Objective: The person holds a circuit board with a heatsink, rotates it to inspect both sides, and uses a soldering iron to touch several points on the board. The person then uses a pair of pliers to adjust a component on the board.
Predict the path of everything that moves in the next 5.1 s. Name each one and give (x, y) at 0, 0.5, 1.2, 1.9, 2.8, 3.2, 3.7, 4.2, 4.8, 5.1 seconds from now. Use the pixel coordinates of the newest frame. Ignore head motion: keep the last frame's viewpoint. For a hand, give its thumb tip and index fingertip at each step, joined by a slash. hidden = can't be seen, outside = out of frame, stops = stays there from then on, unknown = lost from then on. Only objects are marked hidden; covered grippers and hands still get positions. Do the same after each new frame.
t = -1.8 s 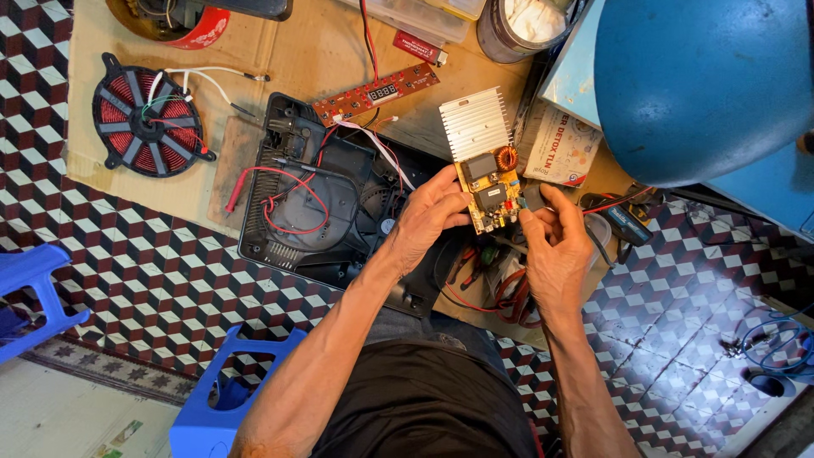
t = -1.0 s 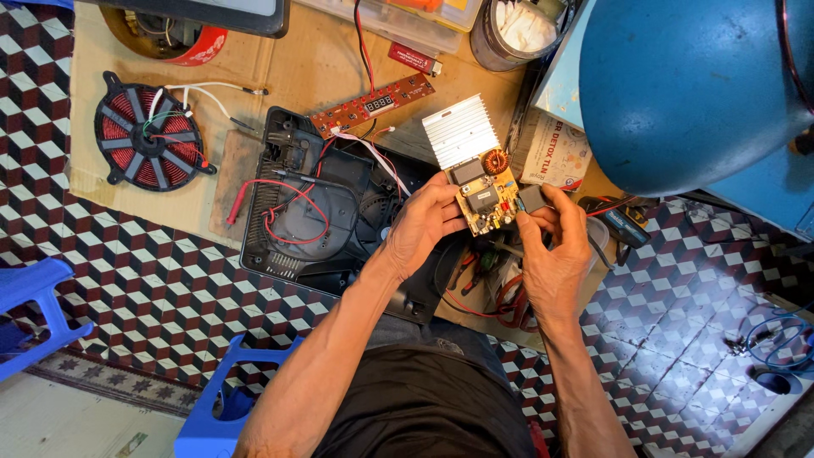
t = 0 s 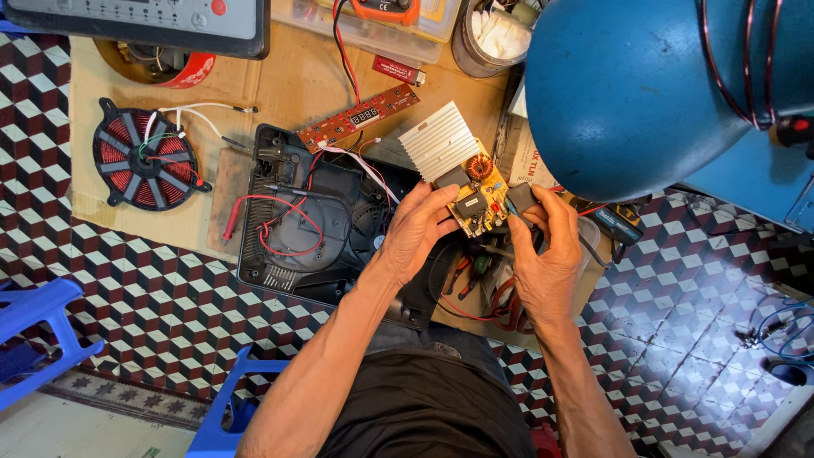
yellow circuit board with heatsink: (463, 176) (465, 178) (478, 197) (445, 277) (435, 229) (407, 207) (411, 206) (420, 217) stops
left hand: (449, 190)/(461, 173) (450, 191)/(461, 171) (459, 215)/(467, 197) (433, 288)/(433, 269) (421, 235)/(423, 229) (400, 223)/(404, 214) (401, 226)/(407, 226) (413, 264)/(420, 262) (477, 323)/(469, 312) (464, 318)/(464, 317)
right hand: (512, 220)/(534, 188) (517, 218)/(537, 183) (541, 242)/(571, 204) (524, 312)/(525, 289) (474, 284)/(475, 266) (538, 309)/(528, 311) (466, 278)/(477, 269) (481, 272)/(496, 264) (490, 380)/(465, 352) (465, 367)/(446, 366)

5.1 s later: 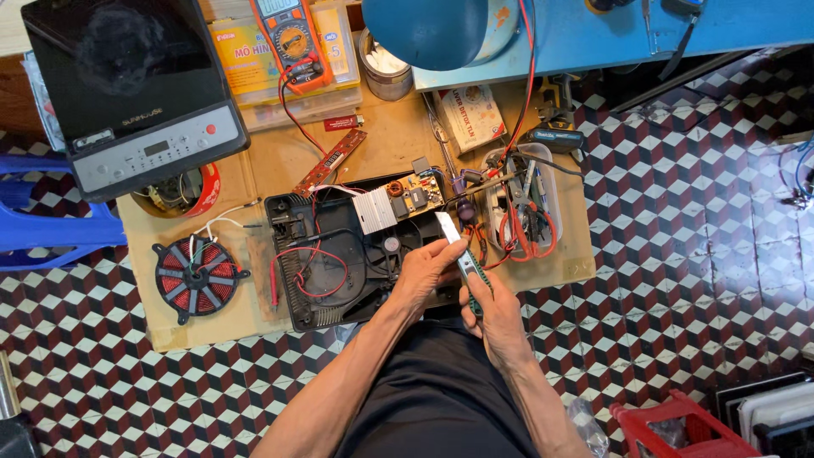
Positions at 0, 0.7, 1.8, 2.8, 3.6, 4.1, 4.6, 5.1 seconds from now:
yellow circuit board with heatsink: (401, 201) (406, 197) (427, 186) stops
green utility knife: (464, 261) (472, 260) (459, 231) (457, 237) (451, 244) (449, 237) (461, 228) (462, 231)
left hand: (459, 243)/(467, 249) (430, 223)/(420, 204) (427, 194)/(418, 157) (428, 195)/(417, 158) (429, 198)/(415, 161) (429, 197)/(414, 167) (427, 196)/(414, 160) (424, 198)/(414, 156)
right hand: (474, 275)/(464, 286) (472, 262)/(463, 246) (439, 188)/(442, 177) (436, 194)/(451, 182) (432, 195)/(456, 177) (433, 191)/(447, 182) (439, 186)/(438, 186) (440, 189)/(438, 184)

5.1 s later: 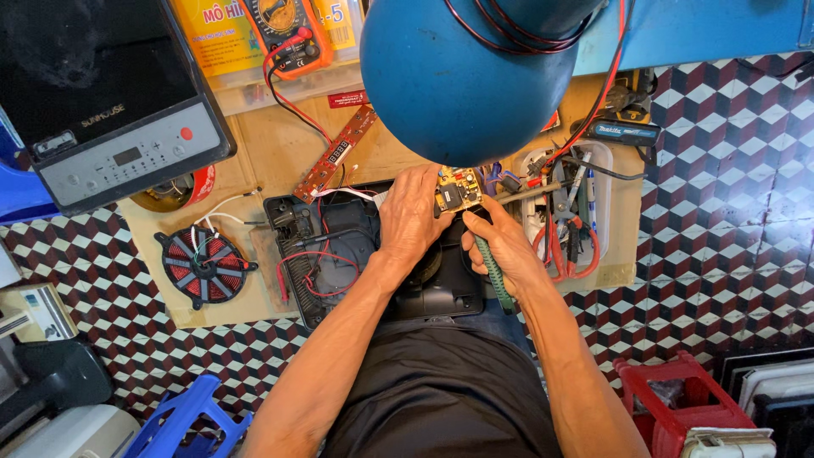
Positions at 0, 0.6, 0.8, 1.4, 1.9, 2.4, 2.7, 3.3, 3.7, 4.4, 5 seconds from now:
yellow circuit board with heatsink: (453, 191) (453, 192) (454, 192) (452, 194) (454, 193) (455, 193) (455, 193) (458, 200) (463, 202) (467, 206) (470, 207)
green utility knife: (490, 263) (485, 266) (487, 263) (489, 264) (486, 271) (497, 263) (502, 257) (518, 294) (527, 282) (509, 282) (507, 283)
left hand: (447, 214)/(437, 165) (447, 214)/(439, 166) (446, 216)/(439, 166) (445, 215)/(438, 166) (447, 218)/(440, 165) (448, 220)/(439, 168) (451, 219)/(440, 168) (459, 221)/(449, 174) (468, 230)/(451, 176) (467, 225)/(452, 171) (471, 225)/(456, 177)
right hand: (467, 214)/(464, 197) (465, 215)/(474, 196) (467, 210)/(467, 200) (470, 213)/(462, 198) (462, 231)/(474, 213) (495, 250)/(489, 239) (494, 258)/(486, 240) (504, 232)/(495, 212) (521, 230)/(510, 209) (484, 235)/(488, 203) (484, 235)/(491, 204)

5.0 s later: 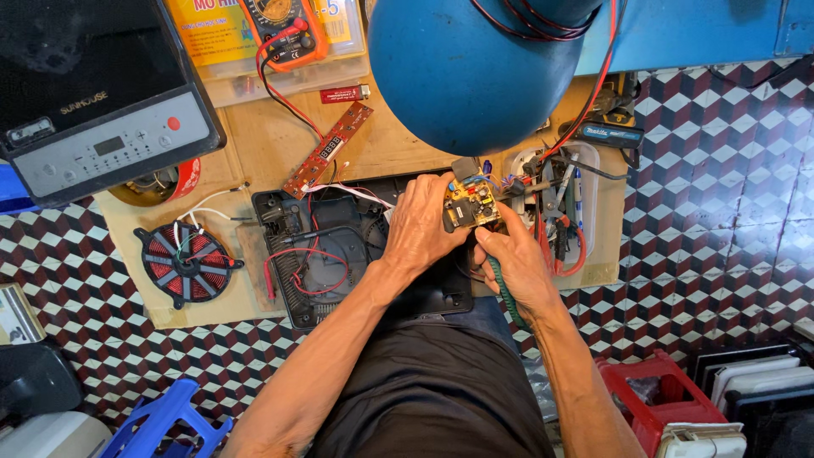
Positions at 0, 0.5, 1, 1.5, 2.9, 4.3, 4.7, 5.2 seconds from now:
yellow circuit board with heatsink: (464, 205) (466, 206) (468, 206) (463, 205) (463, 203) (451, 199) stops
green utility knife: (500, 280) (500, 280) (500, 281) (501, 276) (494, 277) hidden hidden (487, 265)
left hand: (465, 222)/(451, 174) (458, 219)/(453, 171) (456, 222)/(456, 173) (455, 232)/(450, 175) (451, 230)/(454, 174) (446, 219)/(446, 189) stops
right hand: (479, 232)/(485, 203) (481, 229)/(478, 211) (480, 229)/(478, 211) (480, 227)/(477, 202) (474, 227)/(476, 210) (466, 219)/(461, 213) (465, 220)/(471, 205) (468, 225)/(472, 203)

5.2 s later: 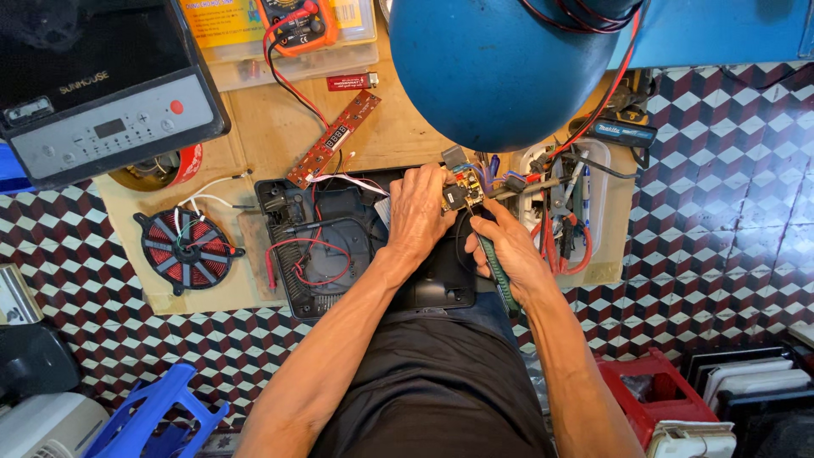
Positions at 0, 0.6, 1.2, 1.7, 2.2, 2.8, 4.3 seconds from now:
green utility knife: (492, 261) (486, 256) (485, 256) (475, 240) (465, 225) (461, 229) hidden
right hand: (475, 220)/(478, 198) (467, 208)/(480, 187) (465, 208)/(479, 187) (457, 209)/(481, 185) (453, 211)/(475, 199) (450, 212)/(466, 211) (459, 213)/(475, 215)

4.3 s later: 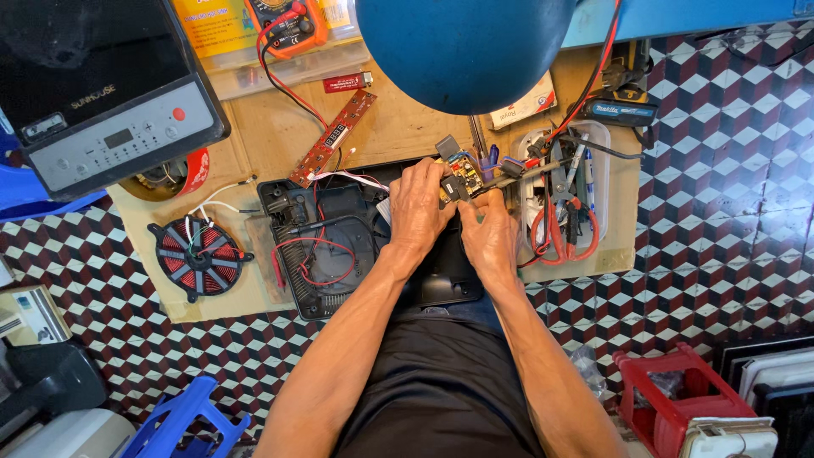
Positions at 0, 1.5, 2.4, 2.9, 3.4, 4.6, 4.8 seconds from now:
green utility knife: hidden hidden hidden hidden (481, 216) (487, 263) (488, 271)
right hand: (461, 202)/(478, 204) (470, 206)/(476, 186) (465, 202)/(475, 186) (467, 202)/(482, 183) (464, 203)/(485, 183) (472, 194)/(467, 205) (470, 195)/(462, 209)

